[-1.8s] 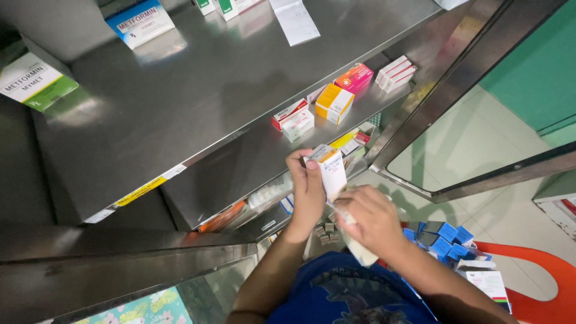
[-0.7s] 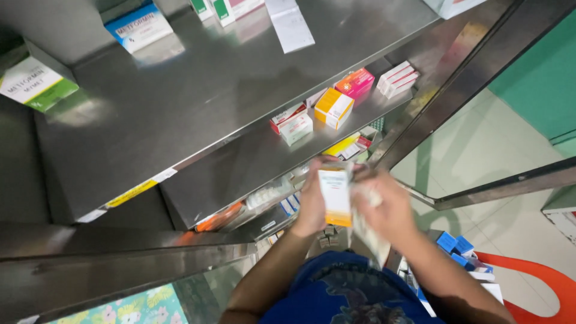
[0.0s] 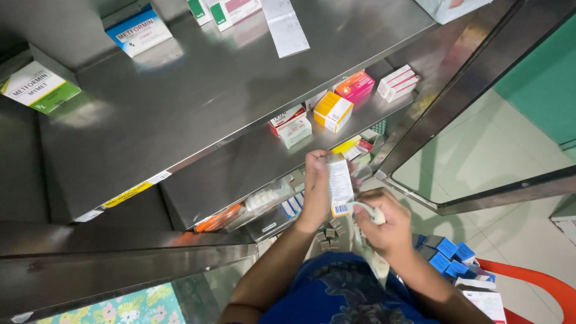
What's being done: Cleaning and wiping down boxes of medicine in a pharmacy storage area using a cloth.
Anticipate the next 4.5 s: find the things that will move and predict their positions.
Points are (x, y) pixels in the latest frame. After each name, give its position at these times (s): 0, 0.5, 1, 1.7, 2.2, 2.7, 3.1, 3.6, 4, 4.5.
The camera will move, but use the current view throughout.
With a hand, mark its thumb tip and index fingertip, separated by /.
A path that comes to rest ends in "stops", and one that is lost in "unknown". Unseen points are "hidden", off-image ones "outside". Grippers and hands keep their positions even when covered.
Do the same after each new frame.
white and yellow medicine box: (339, 185) (348, 177) (349, 174) (339, 175) (333, 175) (325, 179) (349, 160) (420, 133) (431, 132) outside
off-white cleaning cloth: (369, 245) (368, 228) (359, 220) (370, 246) (365, 226) (360, 245) (360, 232) (426, 208) (429, 191) (469, 193)
left hand: (320, 162)/(335, 151) (330, 166)/(342, 154) (333, 167)/(346, 155) (301, 159)/(324, 144) (305, 152)/(340, 153) (283, 157)/(330, 152) (329, 158)/(353, 116) (439, 171)/(443, 81) (537, 187)/(554, 109) unknown
right hand: (353, 206)/(358, 208) (353, 192)/(356, 193) (350, 191)/(353, 189) (358, 213)/(362, 211) (365, 198)/(373, 199) (354, 217)/(354, 204) (348, 200)/(351, 162) (422, 179)/(419, 120) (395, 163)/(435, 119) (440, 171)/(531, 122)

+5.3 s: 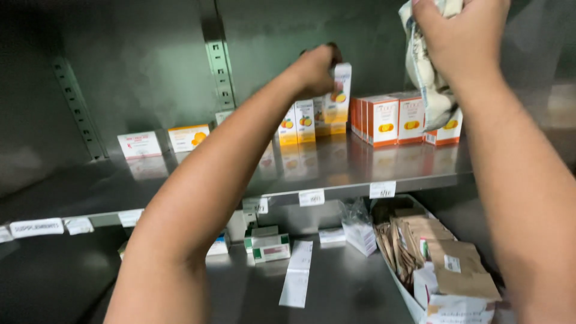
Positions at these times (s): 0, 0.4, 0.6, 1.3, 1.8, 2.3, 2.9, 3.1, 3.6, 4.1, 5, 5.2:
white and yellow medicine box: (337, 94) (322, 120) (323, 129) (325, 135) hidden hidden hidden hidden hidden hidden hidden hidden
off-white cleaning cloth: (427, 72) (424, 90) (426, 100) (420, 120) (420, 205) outside hidden hidden hidden hidden hidden hidden
left hand: (341, 91)/(342, 65) (324, 112)/(319, 101) (321, 119)/(320, 113) (325, 137)/(330, 94) (317, 122)/(327, 75) (215, 304)/(242, 287) outside unknown
right hand: outside/(443, 13) (411, 36)/(414, 30) (409, 44)/(418, 39) (395, 78)/(402, 75) unknown

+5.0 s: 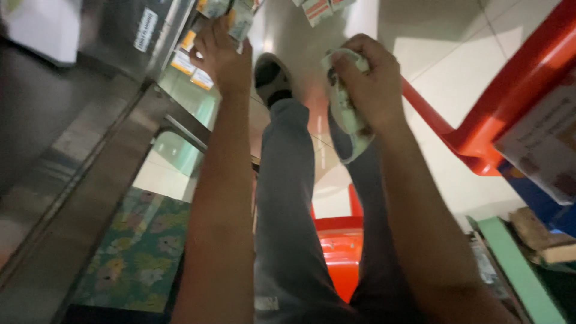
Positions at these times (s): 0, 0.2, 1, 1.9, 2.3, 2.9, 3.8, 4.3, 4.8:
off-white cleaning cloth: (346, 106) (340, 92) (478, 163) outside outside outside outside outside outside
white and yellow medicine box: (239, 22) (238, 27) (427, 88) outside outside outside (558, 293) (562, 297) outside
left hand: (244, 43)/(223, 19) (245, 38)/(219, 12) (409, 64)/outside unknown
right hand: (338, 56)/(339, 61) (340, 38)/(340, 43) (465, 72)/(470, 57) unknown

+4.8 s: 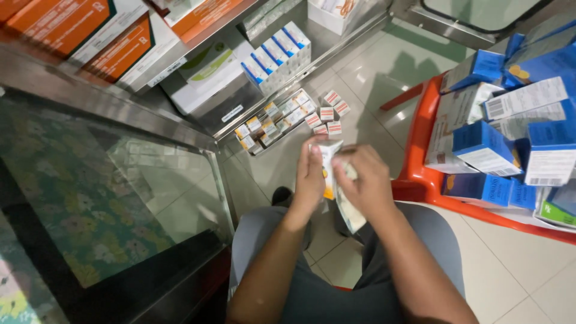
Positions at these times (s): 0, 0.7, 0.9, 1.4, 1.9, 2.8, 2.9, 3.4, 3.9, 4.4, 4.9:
off-white cleaning cloth: (349, 200) (343, 201) (355, 197) (359, 193) (363, 198) (351, 193) (352, 193) (347, 193) (354, 194) (341, 210) (345, 204)
white and yellow medicine box: (328, 167) (322, 163) (328, 169) (337, 168) (335, 167) (331, 164) (329, 164) (331, 166) (327, 159) (316, 150) (315, 153)
left hand: (316, 145)/(327, 133) (305, 141)/(322, 130) (312, 142)/(328, 136) (327, 139)/(346, 133) (326, 141)/(340, 134) (324, 141)/(336, 133) (320, 141)/(332, 133) (321, 140)/(332, 134) (308, 139)/(320, 131) (297, 133)/(311, 124) (292, 135)/(305, 127)
right hand: (334, 160)/(334, 158) (321, 166)/(323, 165) (335, 157)/(334, 157) (338, 157)/(345, 157) (343, 157)/(348, 158) (339, 153)/(340, 152) (343, 153)/(344, 151) (342, 153)/(342, 153) (340, 155)/(341, 155) (322, 171)/(325, 171) (324, 168)/(328, 165)

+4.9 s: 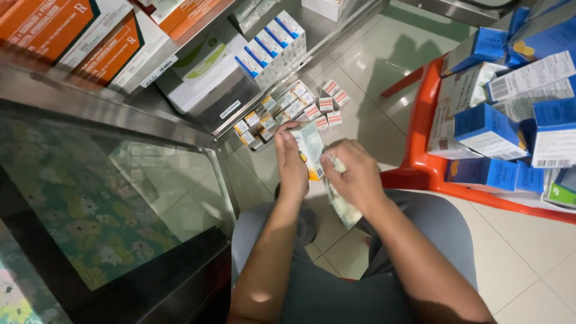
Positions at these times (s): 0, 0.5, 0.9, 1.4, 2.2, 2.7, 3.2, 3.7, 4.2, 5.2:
off-white cleaning cloth: (342, 200) (334, 204) (343, 197) (342, 192) (349, 191) (349, 193) (350, 188) (343, 190) (373, 177) (360, 179)
white and yellow medicine box: (310, 150) (304, 144) (309, 148) (322, 150) (322, 156) (321, 154) (330, 153) (328, 148) (325, 140) (325, 146)
left hand: (285, 133)/(299, 123) (280, 130)/(295, 119) (289, 130)/(301, 120) (318, 137)/(325, 124) (316, 136)/(323, 124) (317, 140)/(309, 127) (314, 137)/(325, 126) (320, 139)/(322, 127) (341, 154)/(320, 126) (323, 140)/(319, 115)
right hand: (320, 164)/(324, 161) (316, 170)/(321, 171) (325, 159)/(327, 157) (336, 148)/(337, 146) (339, 145)/(339, 142) (337, 145)/(338, 144) (340, 145)/(343, 142) (340, 145)/(343, 146) (366, 137)/(366, 135) (355, 140)/(354, 136)

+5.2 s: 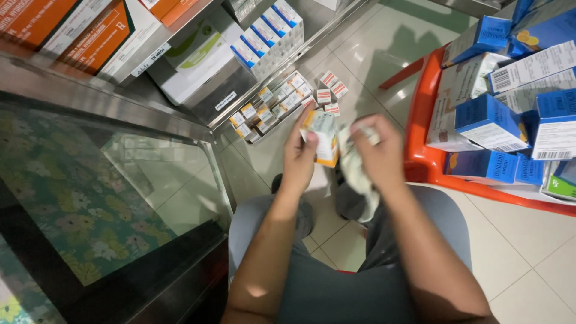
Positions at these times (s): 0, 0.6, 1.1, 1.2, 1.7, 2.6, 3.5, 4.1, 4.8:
off-white cleaning cloth: (358, 173) (351, 181) (356, 181) (352, 178) (338, 190) (343, 191) (347, 181) (354, 174) (351, 174)
white and yellow medicine box: (323, 139) (329, 155) (331, 153) (331, 152) (323, 140) (308, 141) (325, 147) (330, 152) (327, 154)
left hand: (321, 133)/(317, 107) (321, 125)/(330, 117) (316, 130)/(324, 125) (314, 130)/(322, 125) (309, 128)/(321, 120) (287, 122)/(302, 117) (296, 122)/(321, 100) (314, 125)/(334, 113) (312, 124)/(330, 117)
right hand: (353, 133)/(353, 129) (334, 140)/(336, 137) (341, 135)/(344, 136) (342, 132)/(345, 133) (325, 150)/(326, 150) (327, 153)/(328, 154) (341, 135)/(341, 133) (345, 130)/(348, 132) (338, 133)/(342, 133)

